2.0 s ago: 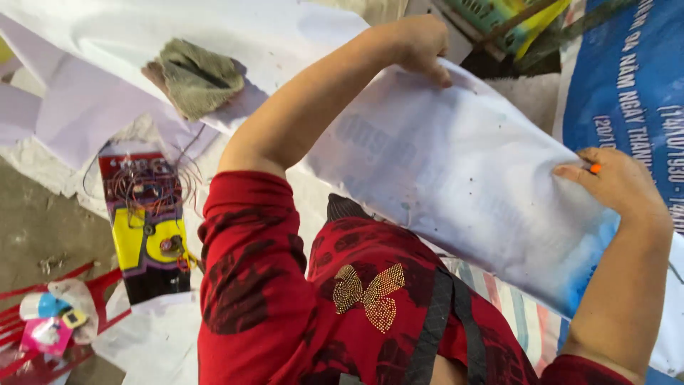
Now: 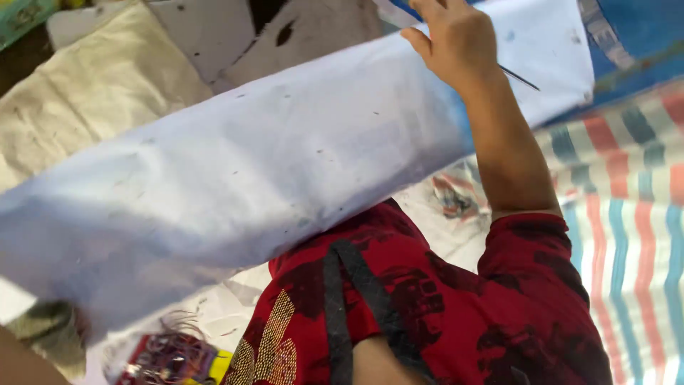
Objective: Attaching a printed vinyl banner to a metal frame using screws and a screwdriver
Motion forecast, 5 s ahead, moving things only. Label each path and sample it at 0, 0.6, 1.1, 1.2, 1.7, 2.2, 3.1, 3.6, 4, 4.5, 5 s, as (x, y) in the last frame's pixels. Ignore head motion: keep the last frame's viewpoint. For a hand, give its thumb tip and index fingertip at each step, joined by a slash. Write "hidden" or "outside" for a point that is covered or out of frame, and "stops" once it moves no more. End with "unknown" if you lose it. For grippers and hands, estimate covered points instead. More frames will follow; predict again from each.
white and blue vinyl banner: (240, 187) (245, 184) (226, 156) (213, 156) (165, 167) stops
orange-handled screwdriver: (504, 71) (447, 160) (472, 176) (467, 166) (414, 178) (386, 165) (395, 165) (493, 183) (489, 182) (489, 206) (494, 189)
small metal screw: hidden hidden hidden hidden hidden (340, 182) (356, 176) (351, 180) (354, 187) (365, 188) (385, 152)
left hand: (9, 111)/(24, 93) (71, 213)/(55, 190) (298, 224)/(271, 187) (271, 219)/(254, 187) (210, 217)/(227, 195) (270, 168)/(341, 132) (359, 180)/(359, 174) (348, 180)/(348, 166) (351, 184)/(354, 172) (361, 184)/(360, 179) (385, 153)/(384, 141)
right hand: (407, 33)/(414, 7) (428, 155)/(424, 125) (383, 166)/(387, 140) (374, 163)/(381, 138) (382, 177)/(381, 148) (356, 172)/(345, 158) (367, 178)/(369, 164) (647, 218)/(607, 213) (647, 215)/(604, 210) (621, 261)/(616, 236) (660, 275)/(578, 228)

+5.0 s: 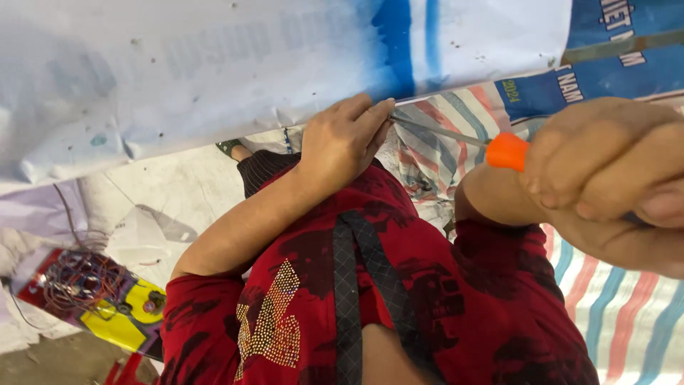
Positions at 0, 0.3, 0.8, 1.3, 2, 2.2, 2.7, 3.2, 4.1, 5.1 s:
white and blue vinyl banner: (144, 64) (151, 52) (154, 55) (163, 45) (171, 54) stops
orange-handled screwdriver: (502, 151) (523, 118) (513, 93) (599, 70) (580, 63) (605, 74) (567, 95) (610, 76) (601, 68) (596, 73)
small metal screw: (389, 115) (412, 98) (411, 92) (514, 61) (482, 73) (490, 82) (512, 67) (495, 76) (503, 70) (504, 63)
left hand: (389, 117)/(390, 102) (409, 95)/(401, 95) (409, 86)/(403, 81) (407, 92)/(402, 83) (434, 87)/(426, 89) (431, 85)/(424, 88) (434, 89)/(424, 89) (433, 90)/(426, 86) (401, 99)/(395, 85) (402, 97)/(395, 88)
right hand: outside/(593, 211) (660, 179)/(610, 143) (602, 109)/(554, 87) outside (644, 43)/outside outside (631, 148)/(622, 140) outside outside outside

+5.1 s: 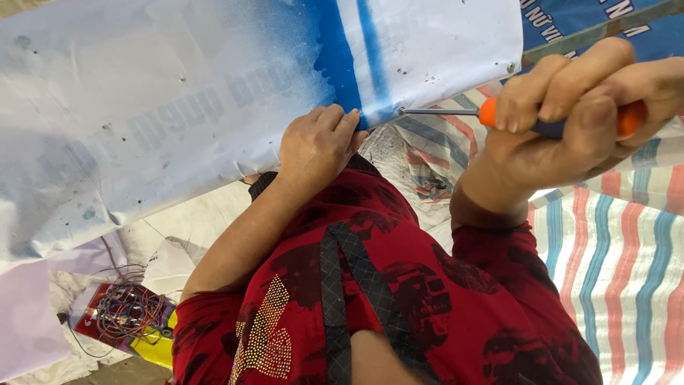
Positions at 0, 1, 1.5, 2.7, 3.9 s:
orange-handled screwdriver: (488, 112) (477, 96) (439, 126) (419, 130) (431, 109)
small metal screw: (402, 111) (396, 110) (389, 113) (379, 115) (365, 123)
right hand: (596, 89)/(592, 92) (578, 61)/(577, 67) (524, 202)/(521, 180) (486, 210)/(489, 182) (538, 85)/(517, 88)

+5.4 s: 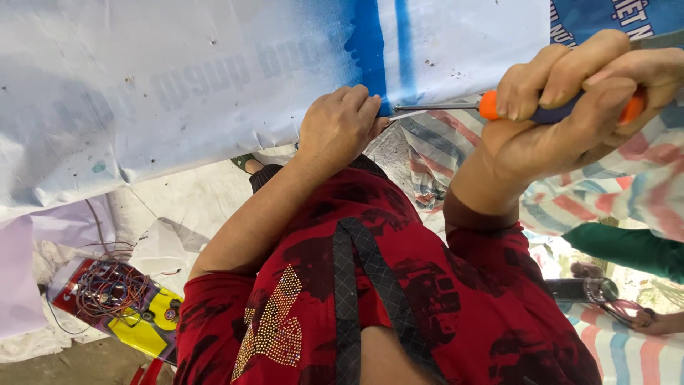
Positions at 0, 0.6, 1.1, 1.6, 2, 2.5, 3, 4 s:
white and blue vinyl banner: (139, 86) (141, 92) (136, 109) (142, 100) (144, 100) (146, 94) (148, 91) (152, 119)
orange-handled screwdriver: (489, 105) (527, 164) (537, 143) (426, 124) (409, 134) (427, 111) (428, 116) (406, 125)
small metal screw: (395, 108) (376, 121) (361, 130) (363, 122) (363, 118) (363, 120) (357, 119) (345, 124)
left hand: (387, 114)/(368, 110) (341, 133)/(325, 111) (261, 154)/(241, 133) (265, 153)/(243, 137) (271, 155)/(245, 138) (358, 139)/(339, 120) (359, 126)/(348, 109) (354, 125)/(337, 119)
right hand: (618, 82)/(574, 88) (490, 212)/(495, 184) (500, 171)/(509, 147) (486, 132)/(516, 116) (480, 216)/(487, 202) (495, 68)/(513, 71) (509, 88)/(524, 98) (465, 145)/(465, 133)

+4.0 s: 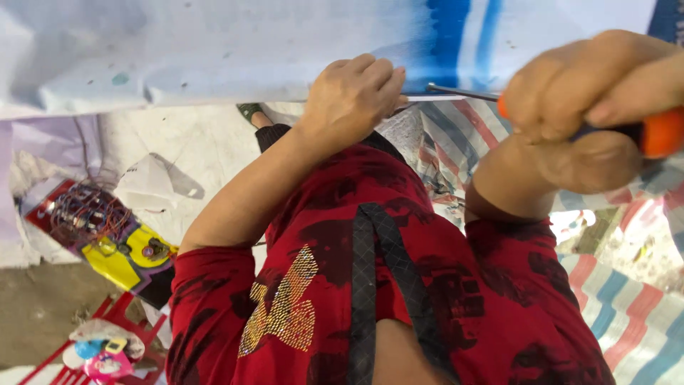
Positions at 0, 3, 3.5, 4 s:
white and blue vinyl banner: (182, 32) hidden hidden (327, 65)
orange-handled screwdriver: (508, 104) hidden hidden outside
small metal screw: (431, 87) hidden hidden outside

